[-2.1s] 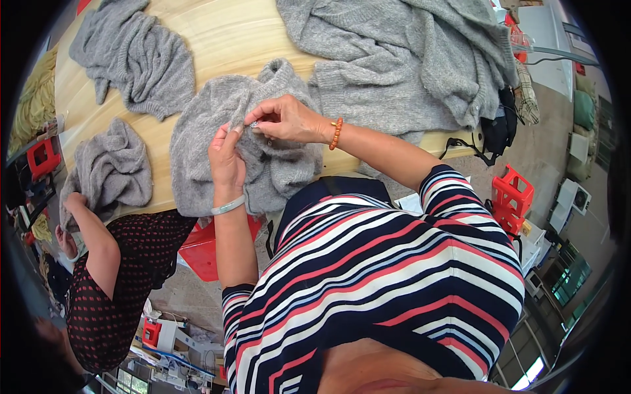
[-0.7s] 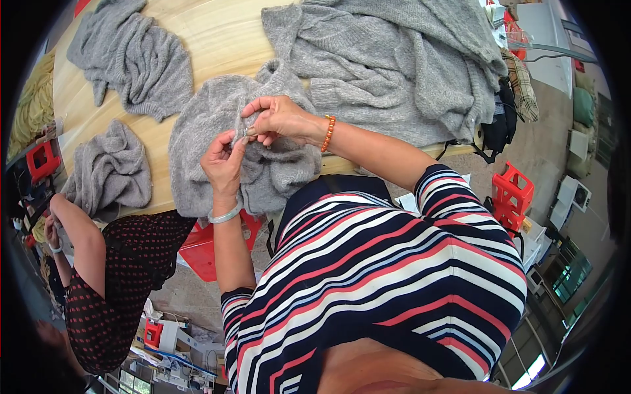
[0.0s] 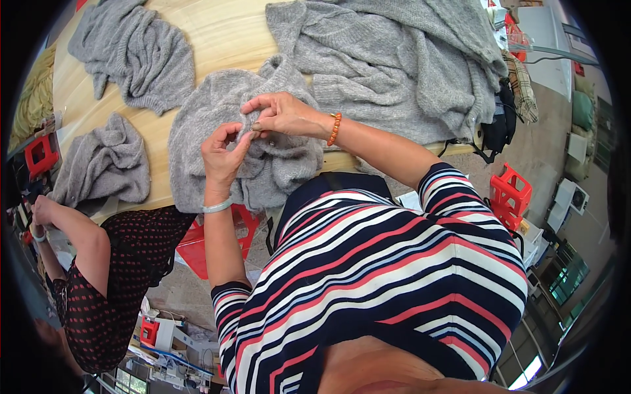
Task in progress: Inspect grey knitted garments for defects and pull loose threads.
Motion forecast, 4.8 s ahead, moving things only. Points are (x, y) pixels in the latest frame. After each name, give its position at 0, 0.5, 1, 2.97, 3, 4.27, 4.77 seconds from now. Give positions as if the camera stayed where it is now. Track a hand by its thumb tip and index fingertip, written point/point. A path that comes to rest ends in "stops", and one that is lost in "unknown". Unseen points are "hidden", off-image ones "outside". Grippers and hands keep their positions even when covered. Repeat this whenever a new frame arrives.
grey knitted cardigan with buttons: (243, 139) (242, 140) (241, 140) (235, 140) (235, 140) (232, 147) (232, 147)
left hand: (248, 136)/(242, 127) (251, 133)/(243, 124) (251, 139)/(244, 128) (251, 153)/(244, 149) (251, 153)/(244, 149) (248, 158)/(245, 145) (249, 161)/(243, 153)
right hand: (256, 127)/(246, 114) (265, 120)/(245, 104) (261, 129)/(253, 127) (269, 138)/(263, 134) (269, 138)/(264, 135) (269, 152)/(262, 146) (266, 155)/(261, 151)

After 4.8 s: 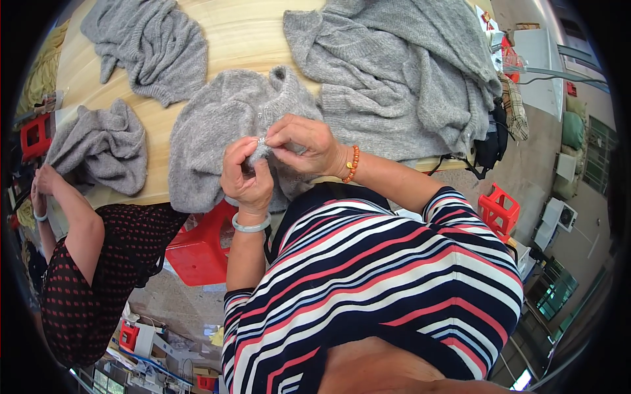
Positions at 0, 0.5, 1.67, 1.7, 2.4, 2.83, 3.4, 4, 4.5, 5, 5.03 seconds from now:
grey knitted cardigan with buttons: (244, 138) (244, 138) (243, 139) (244, 139) (250, 135) (253, 142) (260, 143) (256, 140) (254, 145) stops
left hand: (258, 155)/(255, 144) (259, 159)/(252, 153) (256, 152)/(254, 140) (256, 151)/(253, 138) (310, 158)/(293, 132) (220, 193)/(229, 177) (214, 188)/(213, 179) (249, 143)/(243, 122) (206, 161)/(204, 156) (297, 127)/(293, 117) (297, 129)/(294, 121)
right hand: (277, 150)/(274, 143) (274, 154)/(272, 148) (279, 144)/(273, 132) (278, 143)/(269, 130) (289, 52)/(299, 49) (316, 64)/(327, 60) (341, 79)/(347, 74) (322, 98)/(316, 95) (311, 108)/(312, 104) (306, 113)/(309, 118) (307, 113)/(310, 118)

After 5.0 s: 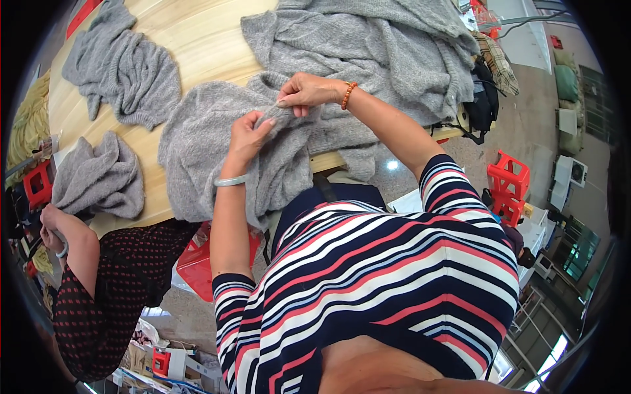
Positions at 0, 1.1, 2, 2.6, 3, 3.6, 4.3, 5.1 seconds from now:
grey knitted cardigan with buttons: (237, 150) (239, 150) (241, 133) (238, 134) (229, 130) (219, 137) (235, 135) (234, 134)
left hand: (274, 124)/(271, 117) (280, 137)/(275, 124) (280, 105)/(281, 97) (274, 105)/(274, 100) (273, 108)/(268, 101) (267, 105)/(266, 97) (262, 116)/(260, 111) (261, 123)/(258, 117)
right hand: (280, 106)/(284, 111) (272, 92)/(272, 95) (287, 92)/(286, 93) (284, 93)/(282, 92) (290, 100)/(283, 91) (286, 102)/(277, 93) (283, 111)/(281, 104) (282, 123)/(277, 113)

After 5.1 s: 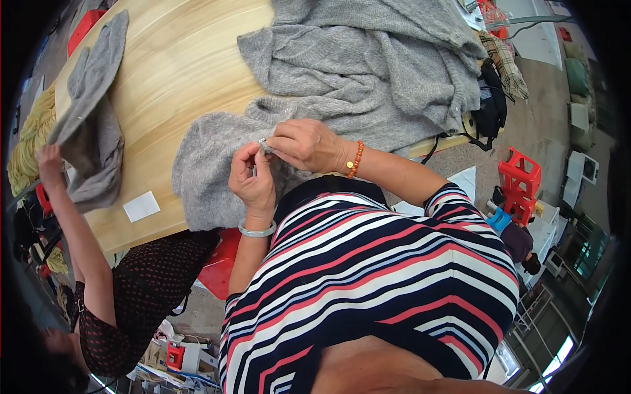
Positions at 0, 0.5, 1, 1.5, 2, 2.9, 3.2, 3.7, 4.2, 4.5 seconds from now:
left hand: (261, 152)/(258, 147) (257, 157)/(254, 144) (240, 170)/(244, 164) (252, 162)/(247, 150) (266, 156)/(266, 151) (265, 156)/(263, 153) (257, 156)/(257, 150) (278, 162)/(271, 150) (266, 177)/(268, 172) (259, 167)/(261, 164)
right hand: (281, 153)/(275, 144) (279, 139)/(273, 133) (277, 118)/(269, 111) (263, 151)/(259, 149) (267, 147)/(272, 149) (267, 153)/(271, 152) (264, 150)/(267, 147) (258, 136)/(262, 134) (260, 120)/(261, 121) (259, 155)/(260, 150)

